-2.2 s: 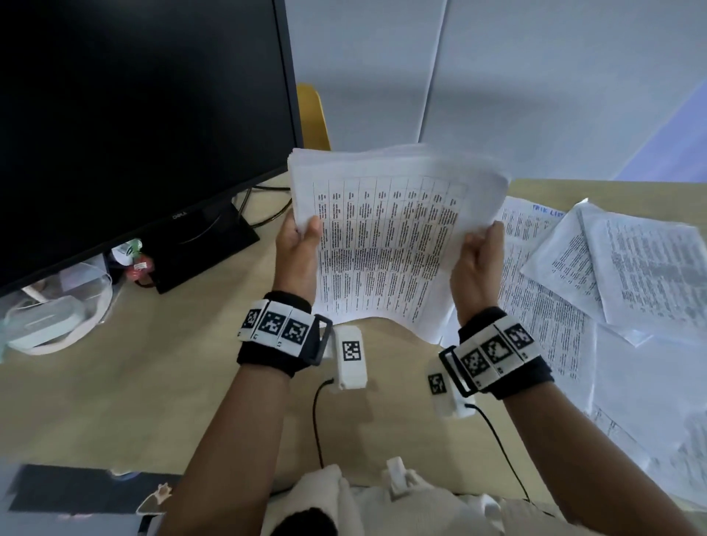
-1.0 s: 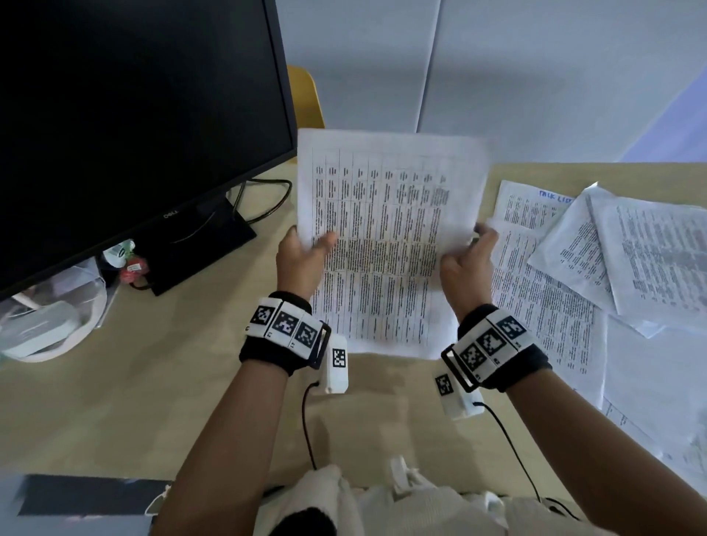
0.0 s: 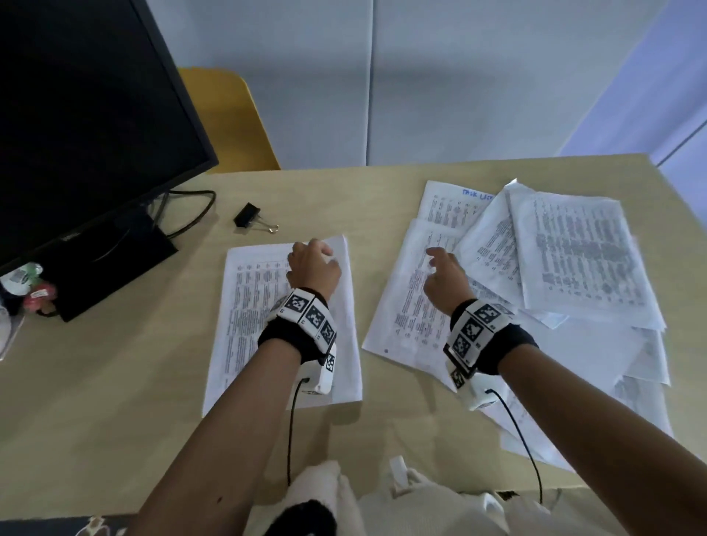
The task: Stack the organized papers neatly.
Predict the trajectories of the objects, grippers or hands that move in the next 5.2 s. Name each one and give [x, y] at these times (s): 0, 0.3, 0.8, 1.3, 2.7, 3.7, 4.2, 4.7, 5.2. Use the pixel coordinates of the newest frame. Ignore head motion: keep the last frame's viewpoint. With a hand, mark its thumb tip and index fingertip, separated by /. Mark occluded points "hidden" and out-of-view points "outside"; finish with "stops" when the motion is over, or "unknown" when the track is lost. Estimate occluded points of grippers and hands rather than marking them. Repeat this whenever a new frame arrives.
bundle of printed sheets: [580, 254] [580, 254] [555, 240] [500, 249] [474, 274] [454, 272] [433, 293] [454, 284] [471, 286]
printed sheet: [494, 249] [494, 249] [516, 263] [575, 244] hidden hidden hidden hidden hidden
printed sheet with punched holes: [418, 304] [418, 304] [418, 304] [418, 304] [496, 339] [501, 355] hidden hidden hidden
printed sheet with blank back: [591, 354] [591, 354] [591, 354] [591, 354] [604, 326] [608, 195] [519, 280] [495, 298] [496, 278]
printed sheet headed ADMIN: hidden hidden outside outside outside outside outside outside [662, 271]
left hand: [327, 261]/[328, 254] [425, 283]/[423, 287] [482, 268]/[462, 262] [500, 241]/[486, 261] [454, 269]/[418, 265] [432, 289]/[407, 284] [441, 249]/[436, 274] [427, 276]/[419, 280] [440, 286]/[429, 271]
right hand: [438, 280]/[427, 250] [514, 291]/[529, 264] [566, 255]/[556, 264] [520, 278]/[514, 277] [528, 290]/[546, 288] [651, 194]/[631, 166] [468, 326]/[472, 323] [548, 279]/[548, 280] [587, 291]/[663, 285]

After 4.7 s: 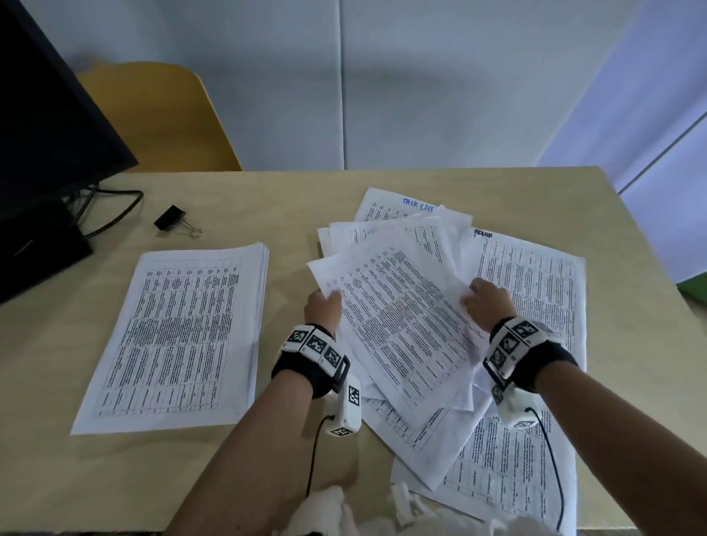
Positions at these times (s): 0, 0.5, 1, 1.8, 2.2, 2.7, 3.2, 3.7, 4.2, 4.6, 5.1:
bundle of printed sheets: [381, 298] [400, 301] [400, 302] [405, 308] [452, 167] [430, 215] [423, 200] [399, 220] [338, 268] [362, 308] [367, 307]
printed sheet with blank back: [400, 318] [400, 297] [398, 299] hidden hidden hidden hidden hidden hidden hidden hidden
printed sheet headed ADMIN: [530, 298] [526, 307] [511, 266] [410, 312] [446, 192] [440, 226] [433, 210] [406, 228] [342, 270] [363, 311] hidden
printed sheet with blank back: hidden hidden hidden [474, 327] [474, 327] [474, 327] [474, 327] [474, 327] [491, 288] [465, 198] [368, 306]
left hand: [338, 291]/[335, 294] [352, 302]/[347, 285] [353, 302]/[349, 289] [369, 302]/[355, 286] [362, 214]/[361, 194] [360, 185]/[349, 167] [346, 193]/[335, 178] [334, 249]/[332, 235] [286, 280]/[276, 263] [322, 309]/[307, 306] [331, 303]/[316, 302]
right hand: [467, 299]/[469, 299] [507, 314]/[587, 311] [567, 271]/[555, 270] [453, 298]/[478, 286] [517, 213]/[524, 221] [517, 226]/[534, 200] [502, 220]/[499, 214] [447, 281]/[457, 267] [456, 309]/[452, 298] [462, 195]/[461, 194] [421, 305]/[424, 300]

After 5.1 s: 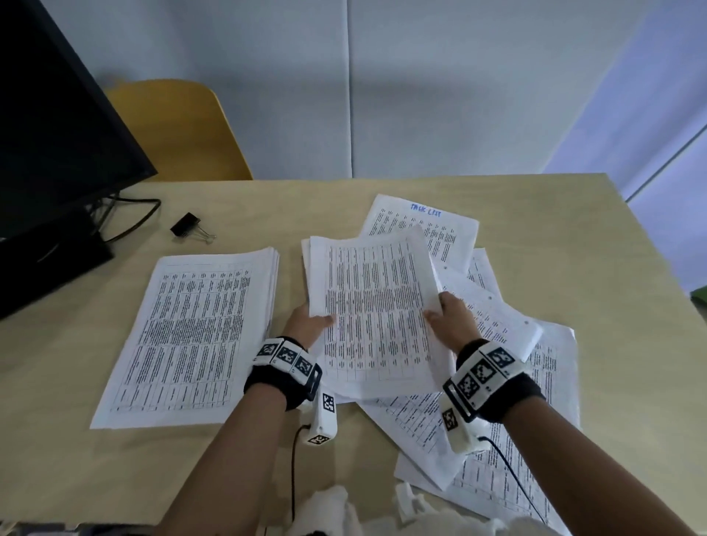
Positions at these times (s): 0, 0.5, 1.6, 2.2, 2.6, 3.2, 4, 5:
bundle of printed sheets: [373, 309] [379, 311] [382, 321] [365, 326] [364, 325] [370, 327] [371, 328] [375, 329]
printed table sheet: [442, 376] [447, 380] [386, 348] [365, 337] [363, 335] [367, 335] [369, 334] hidden
printed sheet headed TASK LIST: [425, 230] [425, 230] [425, 230] [425, 230] [423, 240] [421, 233] [404, 85] [375, 316]
printed table sheet: hidden hidden hidden hidden hidden [468, 262] [460, 159] [511, 108]
left hand: [339, 306]/[324, 306] [329, 315]/[326, 310] [347, 313]/[343, 312] [320, 314]/[304, 317] [320, 315]/[304, 316] [322, 309]/[301, 308] [327, 313]/[300, 306] [329, 312]/[323, 312]
right hand: [427, 308]/[430, 303] [485, 306]/[479, 305] [423, 255]/[429, 251] [438, 291]/[462, 291] [435, 294]/[456, 290] [432, 290]/[475, 293] [525, 78]/[519, 82] [595, 80]/[582, 70]

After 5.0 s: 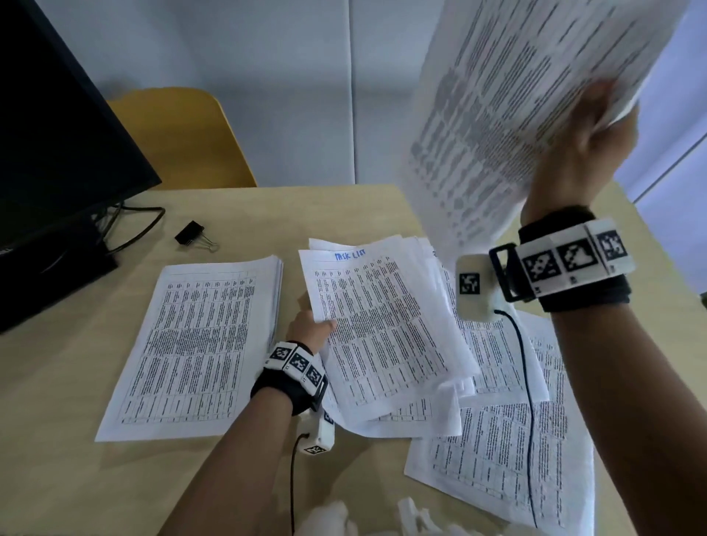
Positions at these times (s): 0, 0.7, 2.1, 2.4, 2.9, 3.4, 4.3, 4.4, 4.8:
bundle of printed sheets: [381, 337] [389, 340] [398, 232] [400, 240] [402, 241] [400, 251] [378, 229] [376, 256] [316, 215]
printed sheet headed TASK LIST: [381, 326] [360, 270] hidden hidden hidden hidden hidden hidden hidden
printed table sheet: [519, 116] [400, 346] [398, 236] hidden hidden hidden hidden hidden hidden
left hand: [335, 321]/[329, 320] [338, 326]/[334, 319] [338, 218]/[331, 204] [338, 191]/[258, 157] [338, 204]/[289, 172] [346, 230]/[323, 215] [314, 231]/[292, 202] [318, 260]/[305, 236] [247, 231]/[247, 210]
right hand: [606, 87]/[592, 77] [424, 303]/[457, 294] [464, 220]/[465, 230] [475, 225]/[509, 191] [470, 255]/[471, 221] [467, 253]/[471, 227] [466, 239]/[473, 226] [449, 264]/[457, 236] [385, 246]/[392, 257]

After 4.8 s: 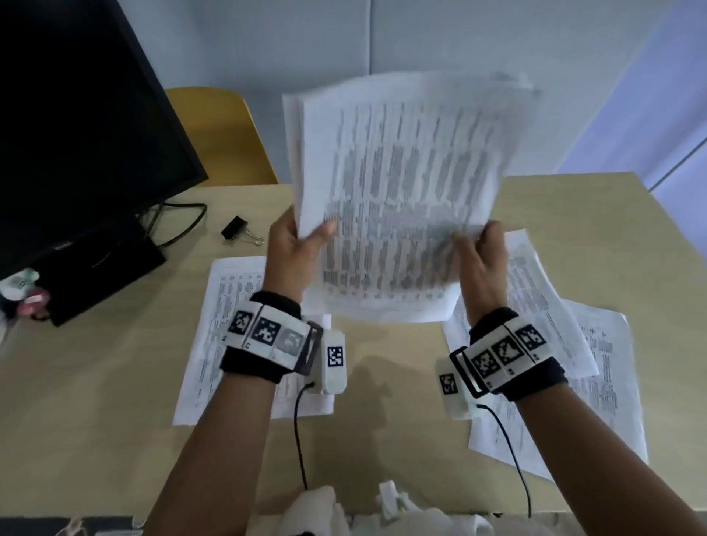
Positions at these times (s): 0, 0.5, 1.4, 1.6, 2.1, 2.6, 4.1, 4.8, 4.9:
bundle of printed sheets: [398, 204] [266, 305] [268, 323] stops
printed sheet with cursive admin heading: [528, 304] [528, 304] [528, 304] [528, 304] [496, 314] [484, 315] hidden hidden hidden
printed table sheet: [569, 387] [569, 387] [569, 387] [569, 387] [569, 387] [540, 406] [504, 260] [474, 248] [424, 255]
left hand: [331, 221]/[327, 201] [212, 298]/[208, 288] [261, 309]/[237, 280] [336, 289]/[334, 279] [435, 315]/[404, 324] [428, 332]/[386, 318] [418, 259]/[415, 250] [385, 240]/[376, 229] [335, 229]/[329, 219]
right hand: [459, 233]/[472, 243] [320, 321]/[324, 312] [376, 315]/[388, 298] [460, 311]/[471, 296] [520, 333]/[527, 329] [539, 329]/[571, 334] [510, 277]/[507, 267] [510, 251]/[517, 238] [463, 251]/[469, 245]

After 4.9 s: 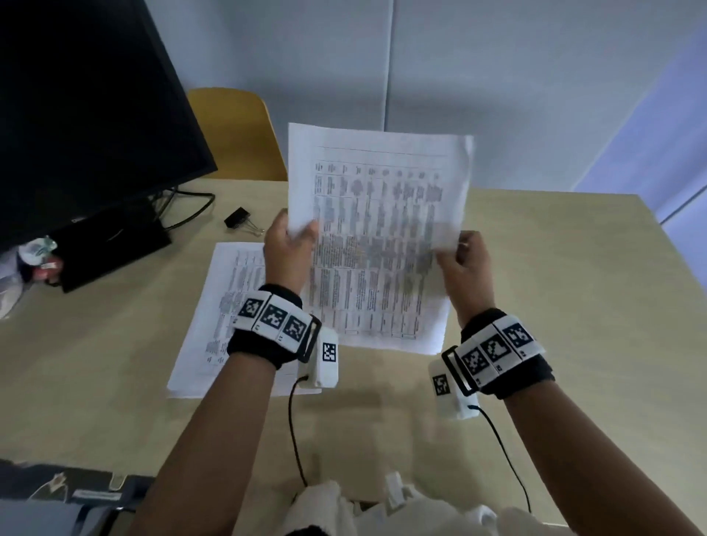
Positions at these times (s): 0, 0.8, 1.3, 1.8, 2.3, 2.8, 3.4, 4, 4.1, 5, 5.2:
thick stack of printed papers: [234, 313] [263, 315] [254, 296] [270, 252] [258, 250] [267, 238] [253, 246] [279, 242] [270, 231] [294, 252] [302, 288]
printed table sheet: [378, 241] [235, 310] hidden hidden hidden hidden hidden hidden hidden hidden hidden
left hand: [315, 219]/[311, 209] [224, 315]/[192, 304] [232, 288]/[196, 304] [220, 228]/[220, 212] [215, 187]/[213, 161] [191, 182]/[200, 171] [193, 161]/[193, 181] [219, 210]/[214, 191] [203, 199]/[207, 179] [239, 225]/[238, 219] [258, 257]/[255, 259]
right hand: [438, 251]/[442, 245] [313, 324]/[326, 318] [280, 300]/[284, 283] [332, 268]/[352, 245] [326, 199]/[330, 167] [351, 232]/[349, 202] [333, 176]/[345, 175] [318, 233]/[341, 224] [314, 221]/[344, 213] [337, 251]/[357, 249] [353, 278]/[366, 254]

